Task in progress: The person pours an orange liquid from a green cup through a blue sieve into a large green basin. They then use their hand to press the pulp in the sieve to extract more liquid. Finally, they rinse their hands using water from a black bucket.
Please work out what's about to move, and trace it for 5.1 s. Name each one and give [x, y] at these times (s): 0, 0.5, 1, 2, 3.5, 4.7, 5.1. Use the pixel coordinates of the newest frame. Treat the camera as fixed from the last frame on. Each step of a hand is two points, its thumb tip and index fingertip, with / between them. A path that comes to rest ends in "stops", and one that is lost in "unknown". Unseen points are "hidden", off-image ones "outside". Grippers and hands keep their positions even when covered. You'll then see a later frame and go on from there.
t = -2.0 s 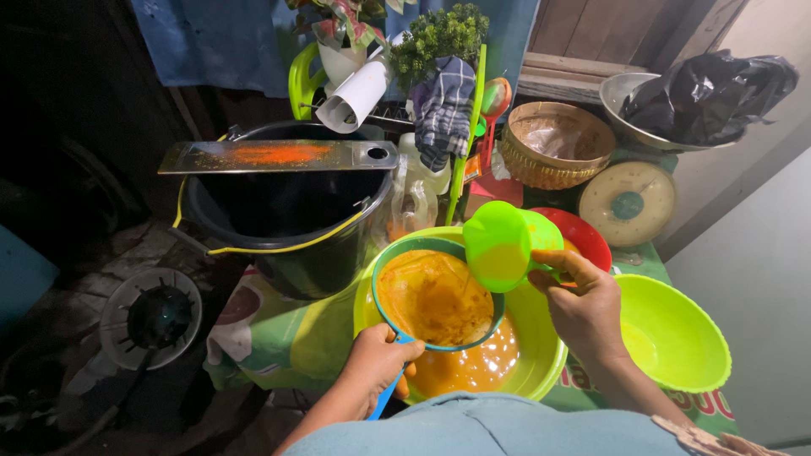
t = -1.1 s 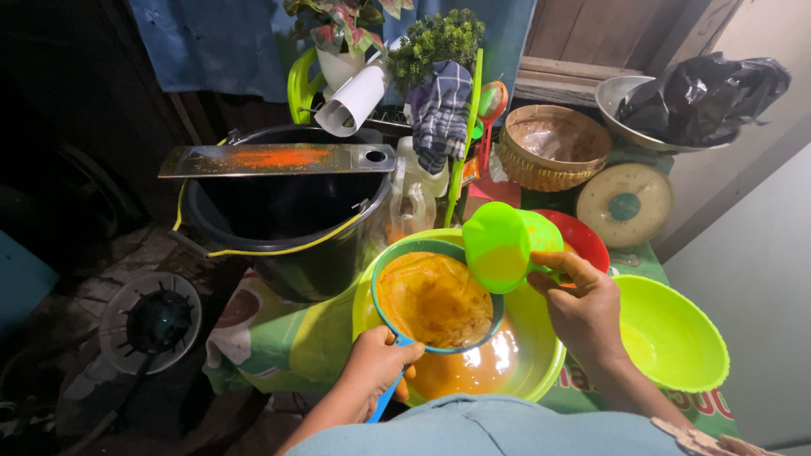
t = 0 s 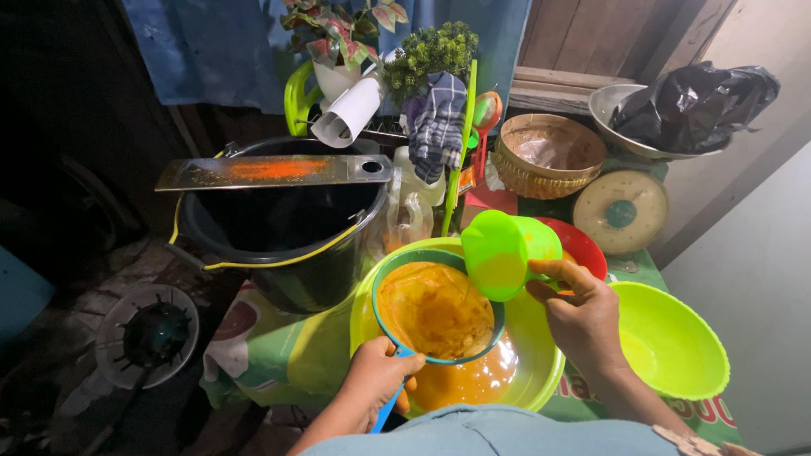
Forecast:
green plastic measuring cup: [509, 255] [507, 255] [504, 256] [502, 257] [546, 257] [553, 259] [548, 262]
teal sieve with blue handle: [438, 305] [437, 304] [436, 304] [438, 303] [469, 307] [469, 277] [466, 277]
left hand: [421, 356]/[412, 363] [421, 353]/[411, 361] [420, 353]/[411, 360] [420, 351]/[412, 358] [452, 355]/[445, 361] [458, 325]/[449, 333] [456, 324]/[448, 332]
right hand: [548, 301]/[534, 268] [547, 302]/[531, 268] [541, 301]/[528, 270] [523, 293]/[524, 272] [595, 281]/[589, 264] [562, 279]/[560, 261] [555, 278]/[552, 264]

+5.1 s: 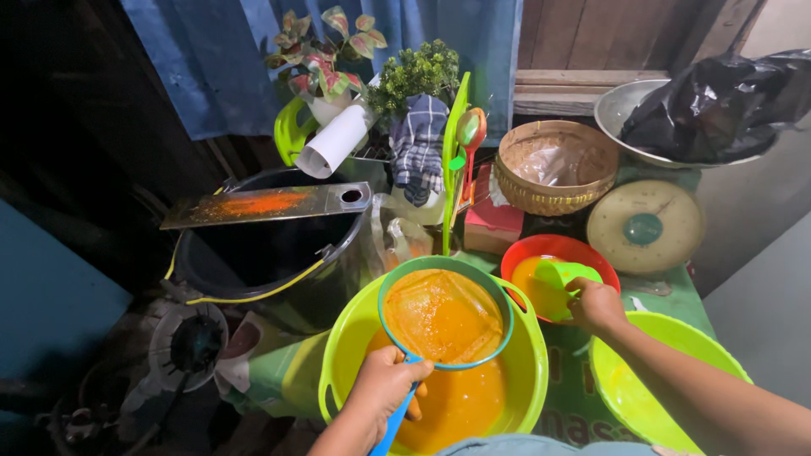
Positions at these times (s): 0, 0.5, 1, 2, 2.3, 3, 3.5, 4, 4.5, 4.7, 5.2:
green plastic measuring cup: [564, 288] [563, 285] [564, 261] [536, 286] [541, 289] [537, 289] [534, 290] [533, 289] stops
teal sieve with blue handle: [445, 313] [447, 312] [458, 314] [451, 331] [453, 332] [453, 332] [452, 333] [452, 332] [454, 330] stops
left hand: [429, 363]/[423, 370] [430, 364]/[425, 370] [441, 367]/[434, 373] [438, 389]/[432, 393] [438, 392]/[433, 395] [438, 390]/[430, 394] [438, 390]/[430, 394] [439, 386]/[431, 392] stops
right hand: [571, 305]/[569, 289] [577, 288]/[576, 277] [601, 269]/[598, 256] [582, 306]/[581, 282] [582, 311]/[582, 286] [576, 309]/[574, 285] [572, 310]/[571, 287] stops

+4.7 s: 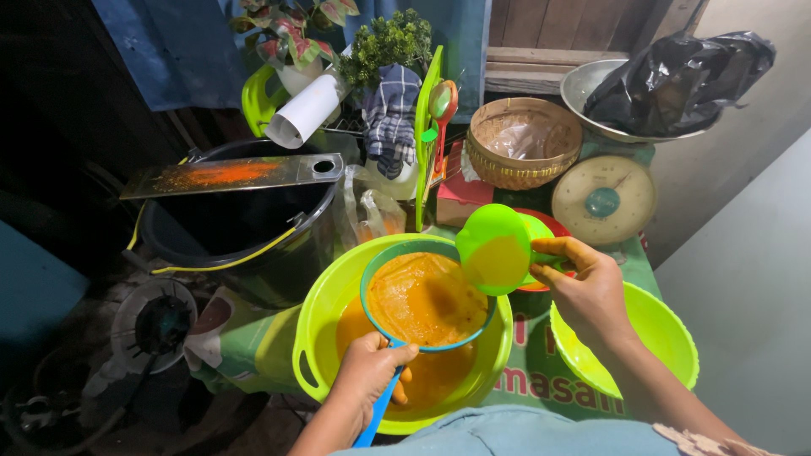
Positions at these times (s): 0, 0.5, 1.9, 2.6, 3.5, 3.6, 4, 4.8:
green plastic measuring cup: [503, 250] [503, 247] [501, 243] [502, 244] [497, 245] [497, 245] [494, 244] [485, 232]
teal sieve with blue handle: [428, 295] [429, 293] [432, 289] [433, 291] [432, 294] [432, 294] [428, 297] [415, 325]
left hand: [415, 346]/[406, 354] [415, 346]/[407, 352] [417, 340]/[409, 348] [419, 341]/[410, 349] [417, 344]/[409, 351] [416, 346]/[408, 351] [412, 348]/[405, 355] [397, 378]/[391, 383]
right hand: [535, 269]/[533, 247] [535, 267]/[533, 245] [537, 267]/[531, 241] [541, 273]/[530, 246] [540, 278]/[524, 247] [541, 278]/[523, 246] [541, 282]/[522, 250] [521, 268]/[515, 241]

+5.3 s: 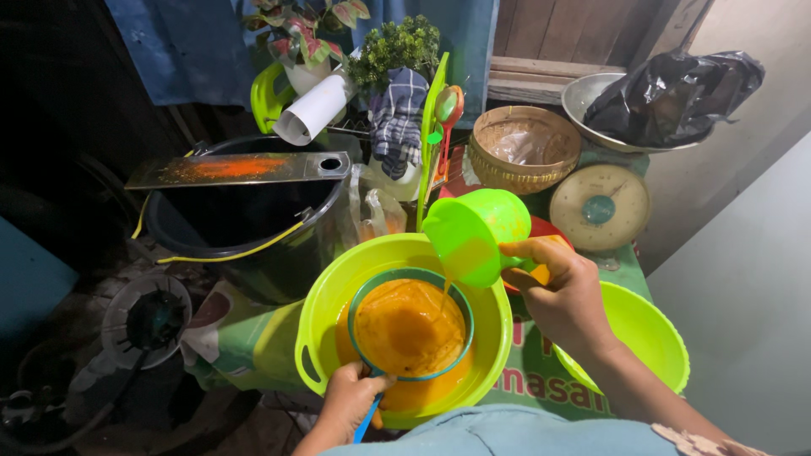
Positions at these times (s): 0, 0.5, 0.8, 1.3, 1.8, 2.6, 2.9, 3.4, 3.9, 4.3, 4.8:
green plastic measuring cup: [476, 236] [466, 234] [454, 236] [532, 250] [526, 260] [513, 256] [532, 238] [477, 256] [433, 251] [437, 247] [448, 250]
teal sieve with blue handle: [411, 324] [407, 326] [409, 322] [396, 305] [385, 288] [386, 285] [394, 294] [405, 298] [383, 295] [373, 294] [374, 292]
left hand: [391, 375]/[391, 375] [390, 374]/[388, 367] [388, 375]/[386, 377] [377, 356]/[370, 364] [367, 339]/[359, 348] [361, 333]/[352, 342] [365, 339]/[355, 345] [370, 339]/[363, 342] [351, 337]/[349, 339] [339, 341]/[339, 339] [343, 340]/[338, 338]
right hand: [507, 274]/[505, 249] [499, 282]/[494, 256] [490, 291]/[484, 268] [548, 263]/[553, 245] [533, 276]/[531, 254] [532, 263]/[534, 249] [564, 252]/[566, 233] [513, 249]/[522, 231] [475, 227]/[480, 216] [481, 221]/[483, 209] [487, 230]/[490, 212]

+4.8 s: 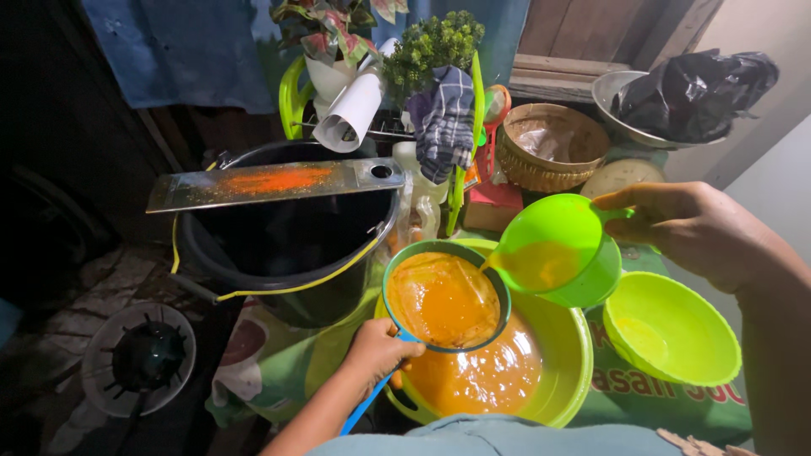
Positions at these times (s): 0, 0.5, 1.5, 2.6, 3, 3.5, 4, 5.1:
green plastic measuring cup: [558, 250] [567, 262] [584, 267] [582, 263] [583, 261] [580, 258] [575, 259] [556, 260]
teal sieve with blue handle: [446, 296] [448, 298] [458, 302] [460, 302] stops
right hand: [611, 228]/[600, 209] [618, 241]/[608, 223] [633, 248]/[626, 230] [629, 250]/[623, 228] [623, 250]/[620, 227] [616, 250]/[612, 224] [608, 252]/[607, 226] [596, 263]/[586, 231]

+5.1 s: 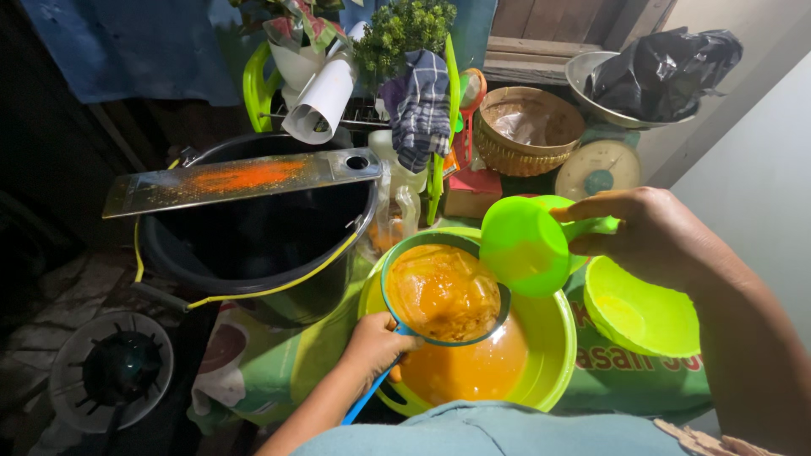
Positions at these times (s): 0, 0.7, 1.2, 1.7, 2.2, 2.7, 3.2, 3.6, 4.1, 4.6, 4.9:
green plastic measuring cup: [533, 246] [505, 244] [494, 253] [574, 188] [557, 223] [536, 236] [528, 240] [536, 229] [577, 171] [556, 195] [550, 199]
teal sieve with blue handle: [446, 289] [447, 285] [448, 285] [460, 282] [472, 273] [475, 266] [477, 266] [482, 269] [495, 268] stops
left hand: [421, 340]/[409, 341] [421, 339]/[416, 333] [422, 339]/[416, 334] [438, 339]/[427, 337] [461, 333]/[449, 332] [470, 325]/[459, 327] [474, 324]/[462, 327] [476, 327]/[463, 329] [488, 325]/[474, 328] stops
right hand: [573, 247]/[562, 215] [541, 272]/[521, 235] [540, 272]/[527, 238] [615, 196]/[616, 183] [570, 235]/[574, 220] [543, 247]/[537, 232] [537, 253]/[531, 240] [563, 238]/[558, 224] [626, 198]/[615, 177] [605, 226]/[594, 198] [598, 232]/[588, 204]

